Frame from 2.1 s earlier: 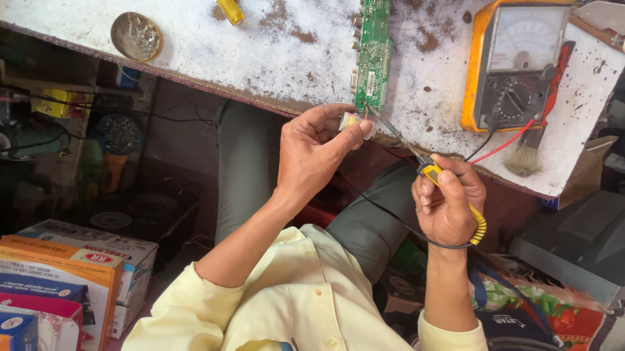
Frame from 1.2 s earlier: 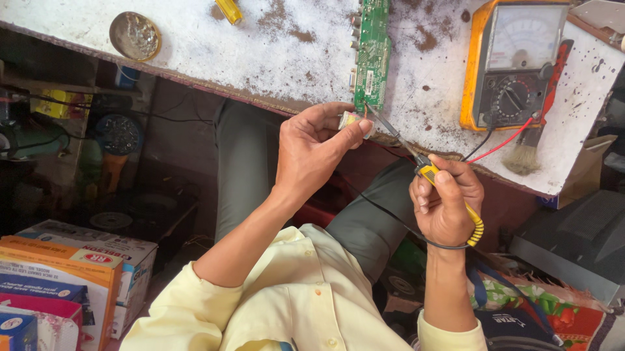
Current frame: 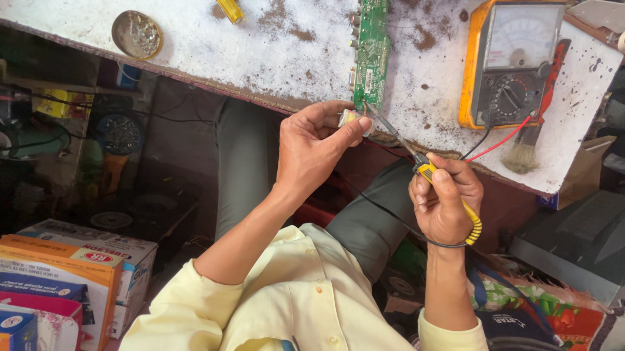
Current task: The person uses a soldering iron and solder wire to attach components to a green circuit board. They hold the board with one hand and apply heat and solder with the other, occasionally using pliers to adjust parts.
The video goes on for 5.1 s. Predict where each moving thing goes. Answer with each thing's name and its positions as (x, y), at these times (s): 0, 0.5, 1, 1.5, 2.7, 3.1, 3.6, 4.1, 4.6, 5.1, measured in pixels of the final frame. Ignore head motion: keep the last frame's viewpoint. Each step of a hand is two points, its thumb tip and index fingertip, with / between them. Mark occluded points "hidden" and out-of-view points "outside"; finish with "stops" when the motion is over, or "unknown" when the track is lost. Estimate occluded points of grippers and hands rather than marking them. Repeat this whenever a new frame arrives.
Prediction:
yellow-handled soldering iron: (426, 170) (426, 169) (424, 170) (427, 170) (462, 193) (446, 180) (436, 166) (435, 167) stops
right hand: (440, 174)/(434, 160) (441, 174)/(433, 160) (437, 174)/(433, 160) (440, 176)/(435, 162) (481, 208)/(471, 188) (464, 191)/(455, 171) (453, 172)/(443, 157) (448, 175)/(442, 158) stops

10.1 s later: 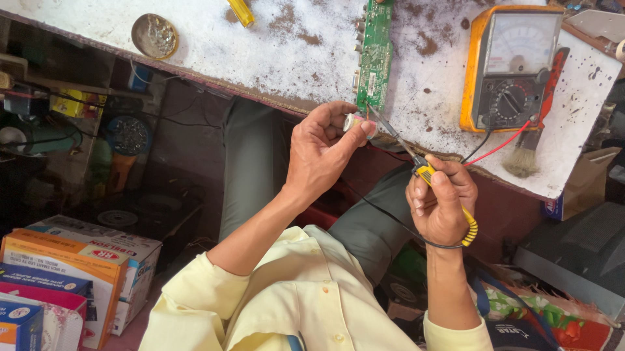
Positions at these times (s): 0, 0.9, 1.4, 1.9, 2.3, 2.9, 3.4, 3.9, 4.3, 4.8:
yellow-handled soldering iron: (425, 172) (424, 173) (443, 179) (446, 181) (355, 143) (236, 80) (227, 80) (320, 88) (457, 167) (436, 180)
small white solder wire spool: (358, 125) (357, 126) (359, 126) (339, 127) (204, 79) (142, 56) (146, 55) (149, 71) (342, 125) (355, 126)
left hand: (367, 126)/(358, 110) (367, 127)/(358, 110) (366, 129)/(358, 105) (342, 127)/(334, 108) (196, 79)/(195, 69) (132, 50)/(137, 46) (136, 46)/(141, 47) (150, 70)/(132, 54) (342, 125)/(332, 123) (354, 125)/(345, 120)

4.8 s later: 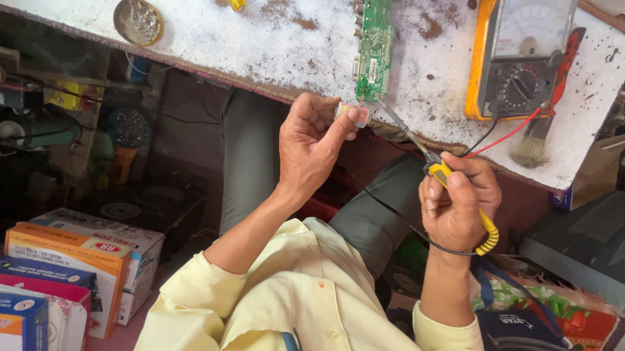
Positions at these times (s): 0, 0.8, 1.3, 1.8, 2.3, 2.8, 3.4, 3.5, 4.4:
yellow-handled soldering iron: (438, 170) (426, 160) (424, 159) (427, 159) (423, 159) stops
left hand: (351, 113)/(342, 108) (351, 110)/(340, 108) (357, 111)/(351, 99) (356, 110)/(356, 98) stops
right hand: (459, 179)/(448, 165) (441, 167)/(435, 153) (441, 165)/(435, 152) (443, 165)/(434, 149) (438, 165)/(430, 149) stops

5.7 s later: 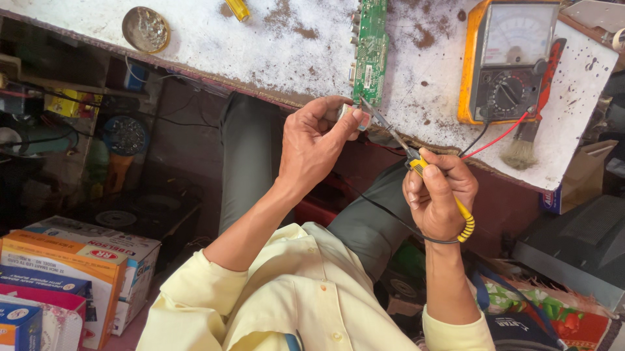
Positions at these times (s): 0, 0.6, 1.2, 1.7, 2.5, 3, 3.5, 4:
yellow-handled soldering iron: (418, 164) (418, 163) (417, 163) (417, 165) (442, 180) (438, 167) (430, 159) (427, 158)
right hand: (430, 170)/(424, 156) (431, 170)/(424, 156) (430, 170)/(424, 155) (431, 172)/(425, 157) (461, 189)/(452, 176) (455, 174)/(446, 160) (446, 166)/(438, 152) (443, 163)/(436, 150)

